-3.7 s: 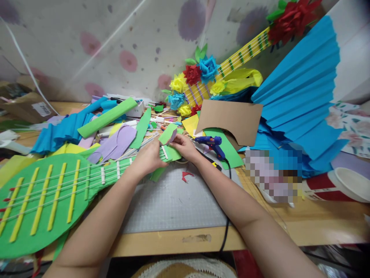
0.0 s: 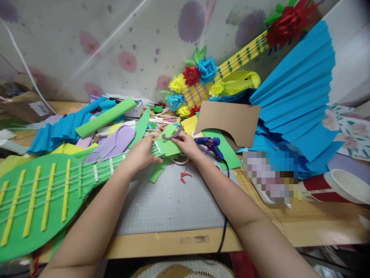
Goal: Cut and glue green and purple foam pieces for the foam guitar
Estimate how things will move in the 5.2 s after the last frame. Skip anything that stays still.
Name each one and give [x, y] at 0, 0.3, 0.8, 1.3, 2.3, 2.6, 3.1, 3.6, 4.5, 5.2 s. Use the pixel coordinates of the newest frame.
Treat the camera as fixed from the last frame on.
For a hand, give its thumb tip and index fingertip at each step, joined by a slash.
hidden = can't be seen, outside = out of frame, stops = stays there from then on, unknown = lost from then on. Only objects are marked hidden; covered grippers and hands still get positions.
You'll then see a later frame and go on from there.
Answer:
curved purple foam strip: [174, 135] [173, 137] [170, 138] [163, 134] [159, 134] [165, 136] [167, 137] [167, 137] [167, 136] [161, 132]
blue hot glue gun: [210, 144] [210, 144] [210, 144] [210, 144] [210, 136] [188, 148] [187, 147] [189, 146] [190, 144] [200, 143]
left hand: [160, 160]/[156, 138] [157, 145]/[153, 134] [166, 146]/[166, 147] [160, 144]/[160, 144] [159, 143]/[160, 142] [164, 144]/[164, 145] [166, 145]/[165, 146] [165, 145]/[165, 145] [166, 145]/[165, 146] [159, 141]/[159, 142]
right hand: [171, 140]/[167, 138] [170, 141]/[167, 139] [169, 145]/[168, 139] [173, 142]/[172, 136] [200, 143]/[200, 142] [182, 155]/[181, 146] [181, 154]/[181, 148] [183, 152]/[183, 143] [184, 151]/[185, 145] unknown

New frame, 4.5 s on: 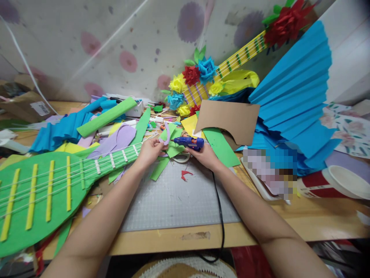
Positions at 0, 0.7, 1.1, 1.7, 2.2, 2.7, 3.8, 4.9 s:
curved purple foam strip: [168, 135] [162, 131] [159, 129] [162, 130] [169, 134] stops
blue hot glue gun: [191, 143] [201, 141] [207, 140] stops
left hand: [167, 144]/[166, 144] [160, 140]/[160, 140] [159, 137]/[158, 138] [159, 139]/[159, 139] [163, 142]/[166, 140] [164, 143]/[166, 141] [165, 145]/[167, 144] [164, 146]/[165, 137]

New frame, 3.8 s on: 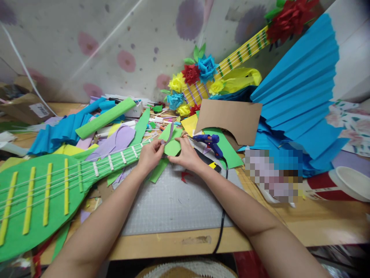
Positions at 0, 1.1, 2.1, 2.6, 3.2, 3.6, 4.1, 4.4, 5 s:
curved purple foam strip: [171, 134] [171, 133] [159, 139] [161, 142] [161, 143] [161, 142] stops
left hand: [165, 146]/[167, 145] [163, 147]/[165, 138] [163, 145]/[164, 143] stops
right hand: [169, 158]/[174, 140] [170, 154]/[174, 137] [164, 160]/[167, 135] [169, 149]/[172, 147] stops

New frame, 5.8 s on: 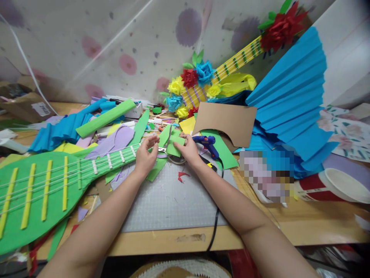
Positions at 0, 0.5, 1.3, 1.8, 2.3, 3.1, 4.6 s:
curved purple foam strip: [169, 136] [170, 135] [166, 137] [166, 137] [170, 137] [152, 130] [136, 125]
left hand: [158, 145]/[157, 138] [164, 150]/[161, 140] [168, 152]/[162, 142] [168, 153]/[161, 141] [165, 149]/[155, 140] [155, 141]/[143, 138] [141, 134]/[131, 132]
right hand: [174, 143]/[178, 138] [177, 142]/[178, 137] [175, 143]/[177, 138] [176, 143]/[177, 137] [180, 142]/[183, 136] [169, 156]/[171, 141] [164, 160]/[163, 158]

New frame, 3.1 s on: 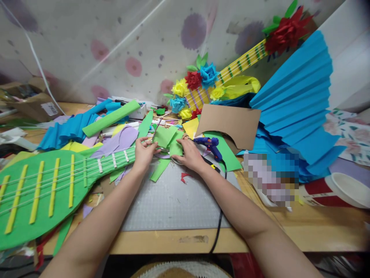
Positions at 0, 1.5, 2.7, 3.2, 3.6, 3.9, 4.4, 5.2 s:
curved purple foam strip: [156, 130] [141, 125] [157, 129] [162, 130] [171, 136] stops
curved purple foam strip: [164, 156] [164, 156] [187, 135] [182, 134] [173, 151] stops
left hand: [159, 141]/[147, 139] [146, 134]/[135, 132] [158, 141]/[156, 140] [155, 142]/[147, 138] [164, 148]/[161, 146] [168, 150]/[167, 146] [174, 156]/[166, 147] [172, 156]/[165, 147]
right hand: [172, 156]/[175, 142] [168, 160]/[167, 158] [185, 139]/[189, 134] [190, 136]/[195, 129] [179, 145]/[185, 135] [180, 145]/[186, 136] [180, 144]/[186, 135] [174, 151]/[176, 149]

